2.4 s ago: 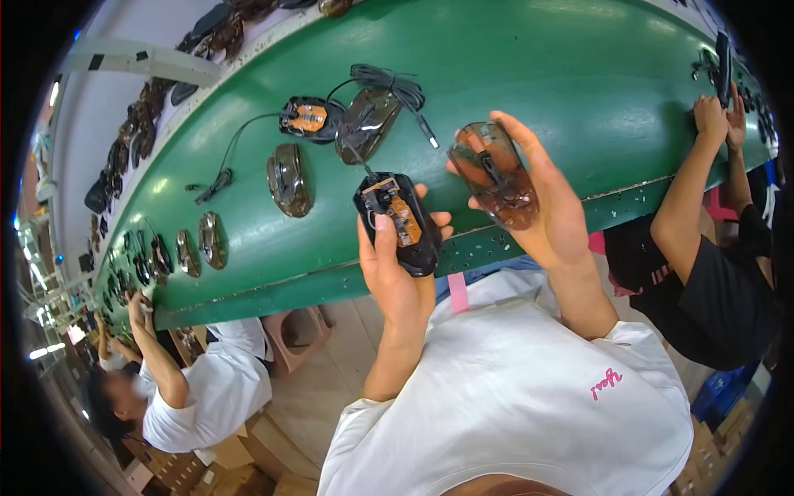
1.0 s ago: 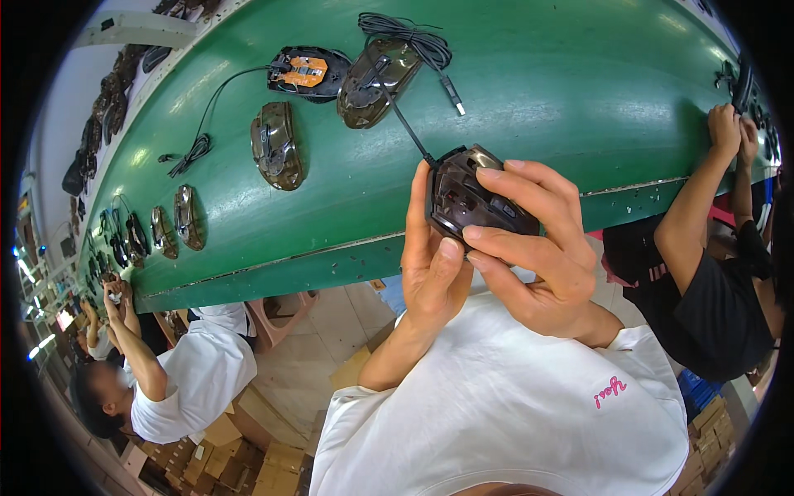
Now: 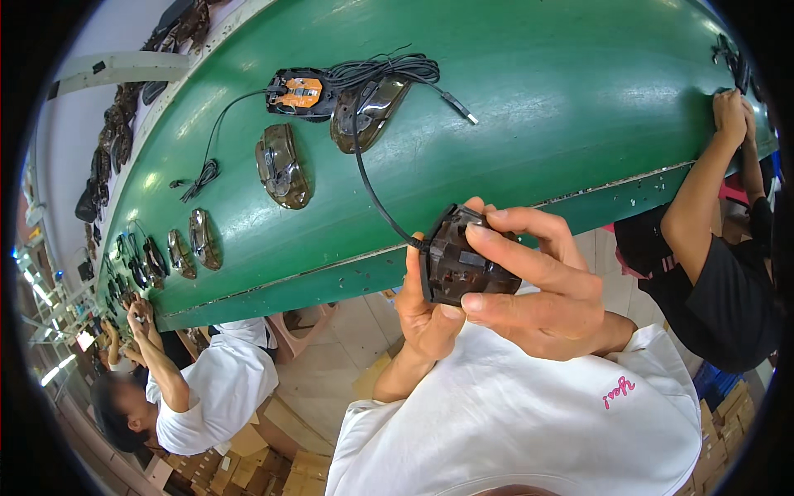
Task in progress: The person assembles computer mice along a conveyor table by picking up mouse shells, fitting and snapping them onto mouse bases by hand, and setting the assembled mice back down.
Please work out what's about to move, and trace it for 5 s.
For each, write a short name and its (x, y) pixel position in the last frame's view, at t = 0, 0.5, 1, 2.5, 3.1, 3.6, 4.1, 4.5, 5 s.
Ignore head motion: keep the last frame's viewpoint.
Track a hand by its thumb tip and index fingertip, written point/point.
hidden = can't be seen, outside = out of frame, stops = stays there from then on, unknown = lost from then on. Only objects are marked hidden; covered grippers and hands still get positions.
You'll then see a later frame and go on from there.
black wired mouse base with orange circuit board: (469, 260) (454, 279) (449, 274) (433, 231) (430, 222) (430, 225) (420, 233) (407, 227) (413, 221)
translucent smoky brown mouse shell: (473, 258) (458, 276) (453, 272) (430, 227) (428, 219) (428, 221) (417, 230) (406, 223) (410, 201)
left hand: (467, 307)/(400, 230) (445, 310)/(401, 241) (432, 316)/(395, 244) (438, 270)/(422, 185) unknown
right hand: (472, 310)/(462, 312) (463, 321)/(450, 324) (459, 326)/(447, 317) (460, 273)/(454, 240) (447, 280)/(433, 227) (446, 276)/(438, 227) (434, 285)/(446, 242) (432, 281)/(441, 229) (436, 252)/(437, 158)

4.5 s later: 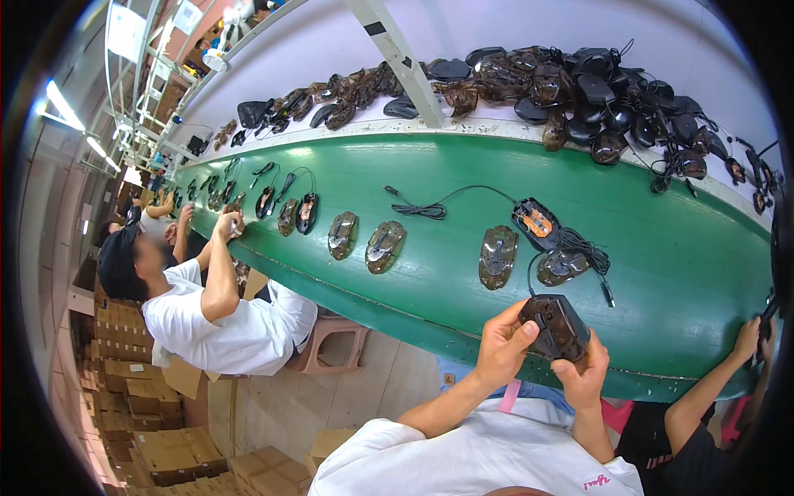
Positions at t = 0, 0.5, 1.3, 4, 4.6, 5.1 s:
black wired mouse base with orange circuit board: (553, 330) (557, 329) (619, 304) (669, 300) (606, 327) (585, 332)
translucent smoky brown mouse shell: (555, 327) (562, 317) (623, 298) (671, 297) (607, 325) (586, 330)
left hand: (533, 330)/(545, 304) (528, 337)/(537, 317) (493, 321)/(497, 298) (489, 314)/(499, 307) (589, 353)/(585, 293) (574, 353)/(576, 301)
right hand: (548, 364)/(562, 343) (571, 345)/(594, 303) (625, 325)/(646, 295) (664, 312)/(684, 290) (585, 349)/(630, 330) (567, 356)/(601, 344)

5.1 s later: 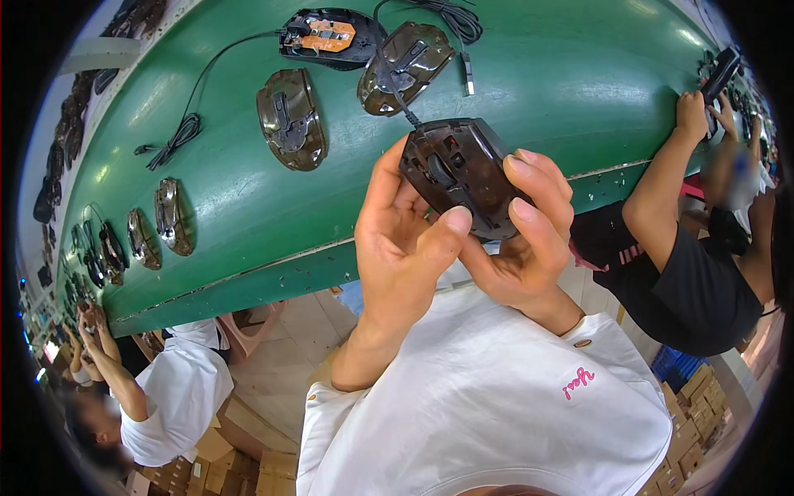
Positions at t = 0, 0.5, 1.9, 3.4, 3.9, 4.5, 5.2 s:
black wired mouse base with orange circuit board: (462, 180) (454, 184) (247, 254) (309, 250) (306, 208) (273, 218) (294, 228)
translucent smoky brown mouse shell: (462, 176) (454, 180) (251, 244) (304, 223) (305, 203) (363, 149) (381, 168)
left hand: (460, 224)/(419, 134) (445, 228)/(411, 139) (193, 272)/(225, 172) (221, 242)/(258, 174) (292, 215)/(268, 164) (269, 220)/(239, 167) (279, 238)/(270, 186)
right hand: (452, 219)/(503, 208) (448, 227)/(492, 215) (296, 192)/(257, 115) (359, 301)/(325, 168) (353, 275)/(318, 199) (375, 251)/(369, 147) (409, 218)/(396, 147)

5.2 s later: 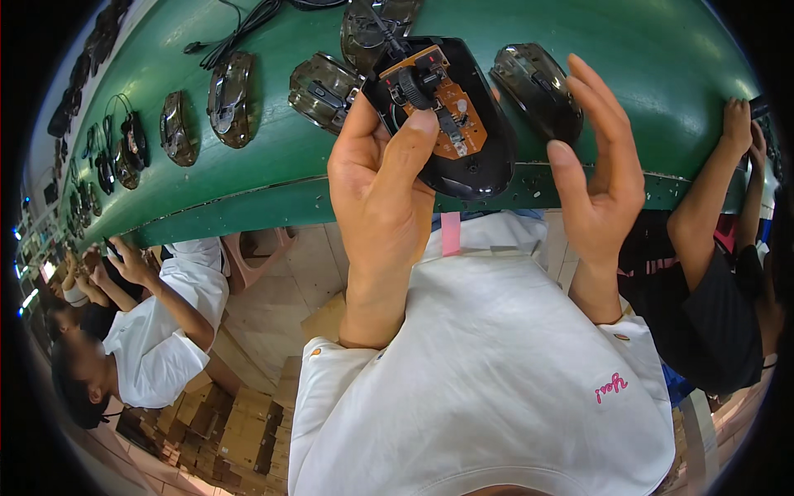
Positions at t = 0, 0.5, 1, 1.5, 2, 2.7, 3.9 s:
black wired mouse base with orange circuit board: (440, 118) (463, 124) (464, 124) (465, 126) (458, 128) (469, 131) (476, 122)
translucent smoky brown mouse shell: (538, 94) (538, 94) (538, 94) (538, 94) (538, 94) (538, 94) (552, 135)
left hand: (424, 121)/(419, 69) (452, 145)/(435, 88) (454, 146)/(432, 85) (454, 146)/(429, 85) (448, 149)/(425, 84) (461, 155)/(438, 87) (471, 141)/(456, 76)
right hand: (545, 150)/(566, 80) (489, 182)/(487, 60) (493, 177)/(489, 57) (487, 166)/(492, 60) (487, 158)/(489, 59) (482, 147)/(478, 50) (537, 204)/(553, 164)

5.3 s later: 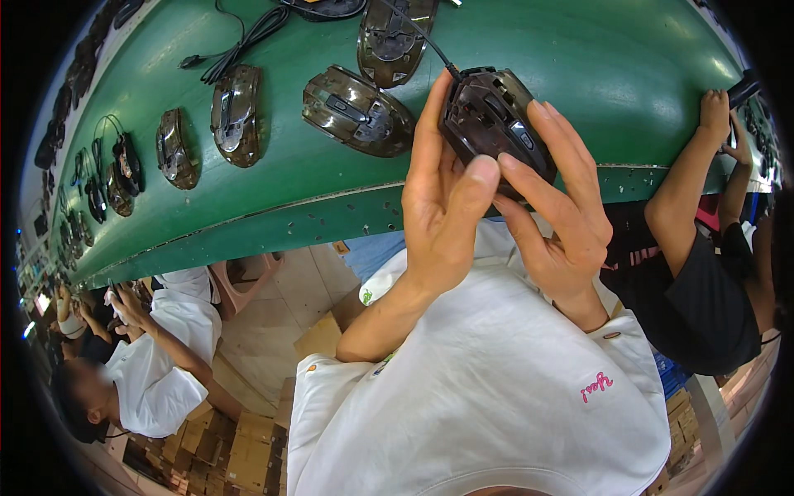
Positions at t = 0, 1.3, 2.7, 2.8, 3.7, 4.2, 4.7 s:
black wired mouse base with orange circuit board: (494, 136) (470, 175) (440, 185) (438, 184) (420, 185) (430, 183) (448, 206)
translucent smoky brown mouse shell: (498, 130) (470, 172) (441, 181) (439, 180) (418, 180) (430, 177) (449, 205)
left hand: (481, 160)/(448, 75) (420, 210)/(410, 107) (418, 227)/(426, 124) (413, 228)/(418, 132) (387, 222)/(390, 129) (430, 220)/(428, 190) (447, 209)/(471, 182)
right hand: (499, 199)/(493, 166) (473, 239)/(463, 219) (439, 266)/(461, 212) (438, 263)/(464, 209) (424, 258)/(457, 217) (437, 252)/(469, 234) (505, 227)/(489, 220)

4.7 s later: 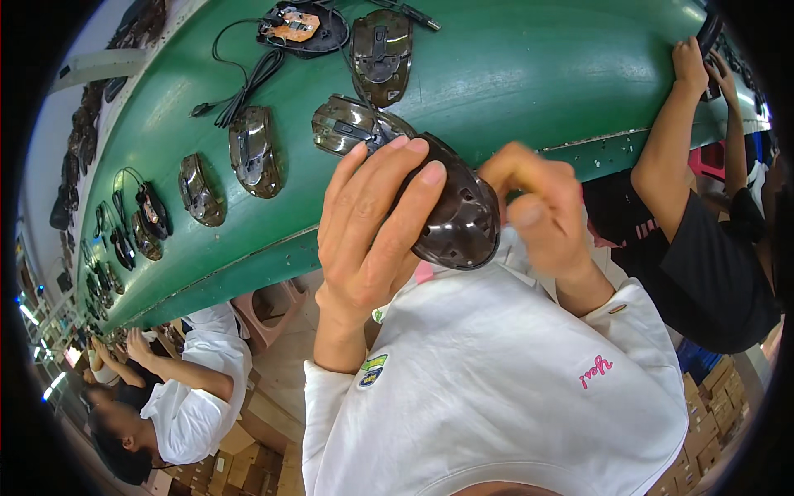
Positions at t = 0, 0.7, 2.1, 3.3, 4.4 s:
black wired mouse base with orange circuit board: (440, 202) (433, 171) (422, 176) (410, 181) (392, 189)
translucent smoky brown mouse shell: (443, 202) (433, 167) (420, 172) (410, 177) (394, 176)
left hand: (441, 206)/(453, 178) (412, 220)/(324, 123) (406, 217)/(355, 115) (387, 229)/(360, 106) (409, 235)/(344, 113)
right hand: (488, 210)/(481, 209) (454, 246)/(445, 149) (446, 249)/(437, 153) (445, 256)/(435, 142) (425, 250)/(418, 169)

